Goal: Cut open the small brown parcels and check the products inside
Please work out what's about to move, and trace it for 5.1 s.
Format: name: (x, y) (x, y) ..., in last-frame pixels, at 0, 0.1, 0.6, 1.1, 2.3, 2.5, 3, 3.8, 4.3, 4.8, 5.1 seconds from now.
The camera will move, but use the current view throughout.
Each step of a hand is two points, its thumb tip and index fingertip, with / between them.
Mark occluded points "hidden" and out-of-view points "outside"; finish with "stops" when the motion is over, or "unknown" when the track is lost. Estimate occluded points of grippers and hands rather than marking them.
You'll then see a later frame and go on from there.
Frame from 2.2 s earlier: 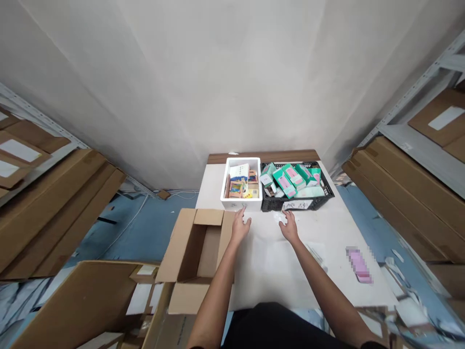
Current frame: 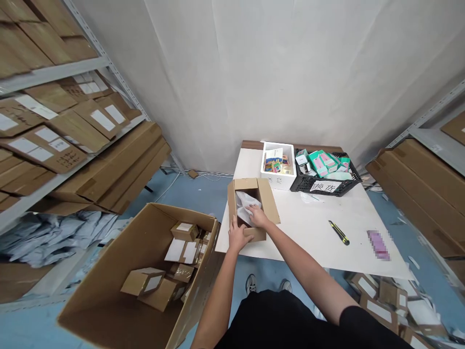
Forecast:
clear plastic bag: (246, 207) (245, 206) (282, 211) (418, 252) hidden hidden hidden hidden hidden hidden hidden
medium open cardboard box: (251, 207) (249, 204) (287, 206) (433, 252) hidden hidden hidden hidden hidden hidden hidden
left hand: (252, 236)/(247, 229) (248, 235)/(246, 229) (278, 231)/(281, 231) (411, 283)/(411, 282) (435, 274)/(448, 264) (379, 243)/(385, 231) (254, 224)/(252, 210) (129, 296)/(116, 290) (108, 316)/(93, 309) (155, 302)/(146, 297) (190, 295)/(183, 295)
right hand: (249, 216)/(244, 209) (253, 217)/(248, 211) (295, 236)/(293, 229) (433, 307)/(435, 304) outside (415, 263)/(419, 248) (276, 217)/(272, 205) (153, 251)/(138, 244) (132, 269)/(117, 262) (156, 276)/(147, 272) (190, 278)/(185, 273)

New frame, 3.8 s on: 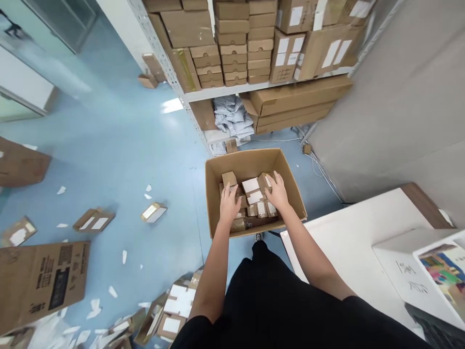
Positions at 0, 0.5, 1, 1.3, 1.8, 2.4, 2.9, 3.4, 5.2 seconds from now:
small brown parcel with white label: (238, 224) (238, 224) (238, 224) (238, 224) (240, 221) (241, 204) (257, 193) (327, 228) (372, 304)
left hand: (239, 196)/(238, 185) (223, 189)/(223, 177) (229, 202)/(228, 193) (235, 217)/(232, 210) (236, 224)/(230, 219) (237, 208)/(233, 199) (249, 199)/(251, 189) (313, 226)/(324, 221) (371, 310)/(395, 302)
right hand: (267, 188)/(266, 174) (249, 182)/(248, 169) (242, 192)/(241, 183) (245, 211)/(245, 204) (242, 221)/(244, 213) (246, 208)/(247, 200) (265, 200)/(265, 190) (330, 248)/(337, 239) outside

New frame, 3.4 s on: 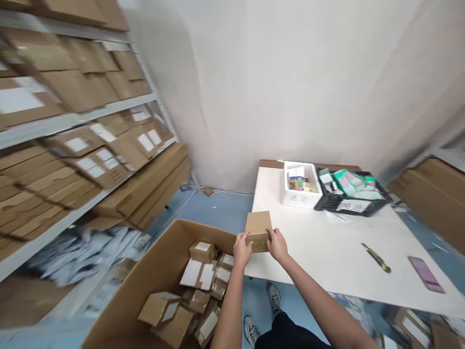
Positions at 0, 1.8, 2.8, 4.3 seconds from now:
small brown parcel with white label: (259, 231) (321, 229) (330, 241) (333, 244)
yellow and black utility knife: (376, 258) (397, 241) (369, 227) (377, 258)
left hand: (250, 243)/(251, 231) (323, 233)/(320, 214) (339, 248)/(324, 227) (335, 251)/(327, 235)
right hand: (270, 240)/(267, 230) (381, 255)/(376, 243) (352, 238)/(351, 234) (368, 279)/(351, 258)

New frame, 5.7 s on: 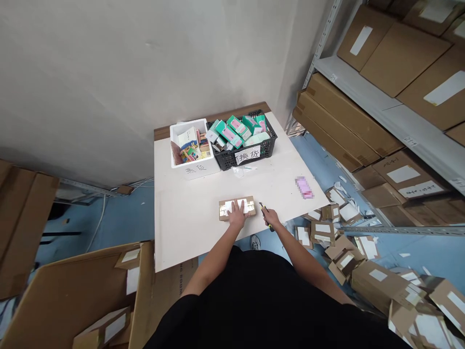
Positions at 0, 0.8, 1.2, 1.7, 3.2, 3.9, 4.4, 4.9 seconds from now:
small brown parcel with white label: (238, 207) (237, 207) (236, 208) (241, 207) (227, 212) (227, 212) (227, 212) (232, 212)
yellow and black utility knife: (267, 217) (267, 218) (262, 213) hidden (255, 210) (255, 213) (252, 215) (249, 207)
left hand: (249, 213)/(243, 201) (248, 212)/(242, 200) (247, 212)/(243, 200) (235, 208)/(235, 200) (232, 220)/(230, 207) (231, 220)/(229, 207) (230, 219)/(228, 207) (238, 222)/(232, 209)

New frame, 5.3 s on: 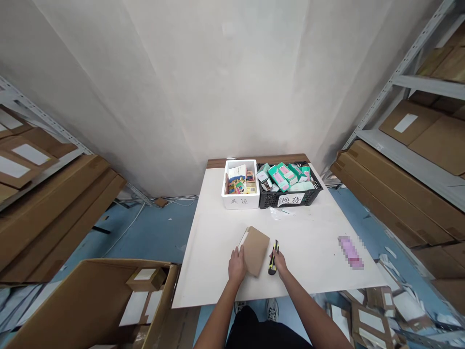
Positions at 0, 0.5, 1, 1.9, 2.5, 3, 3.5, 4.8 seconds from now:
small brown parcel with white label: (254, 250) (243, 248) (231, 249) (245, 251) (248, 250) (249, 250) (247, 248) (243, 243)
yellow and black utility knife: (273, 258) (258, 259) (243, 259) (244, 235) (252, 260) (273, 272) (277, 256) (264, 238)
left hand: (245, 259)/(243, 246) (240, 270)/(239, 254) (228, 262)/(226, 238) (244, 267)/(243, 237) (243, 268)/(242, 237) (247, 268)/(241, 239) (247, 255)/(247, 241) (235, 250)/(234, 239)
right hand: (272, 246)/(273, 254) (257, 245)/(255, 251) (240, 247)/(238, 253) (241, 240)/(245, 238) (251, 272)/(252, 271) (265, 272)/(271, 274) (273, 247)/(274, 252) (254, 240)/(263, 242)

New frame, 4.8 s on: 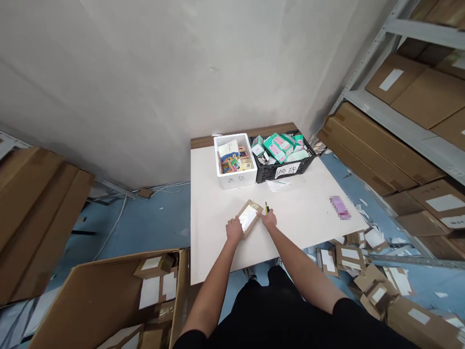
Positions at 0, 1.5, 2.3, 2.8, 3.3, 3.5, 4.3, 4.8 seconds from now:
small brown parcel with white label: (248, 217) (249, 216) (252, 217) (252, 219) (256, 223) (255, 224) (259, 224) (260, 228)
yellow and black utility knife: (267, 209) (275, 226) (292, 230) (297, 215) stops
left hand: (241, 225)/(238, 216) (254, 217)/(244, 209) (247, 220)/(246, 205) (251, 220)/(241, 216) (248, 221)/(246, 227) (245, 226)/(244, 224) (257, 230)/(256, 226) (261, 252)/(257, 230)
right hand: (257, 213)/(266, 213) (268, 214)/(270, 223) (291, 222)/(293, 224) (263, 232)/(257, 221) (258, 229)/(260, 218) (258, 230)/(263, 215) (270, 226)/(265, 220) (266, 220)/(262, 204)

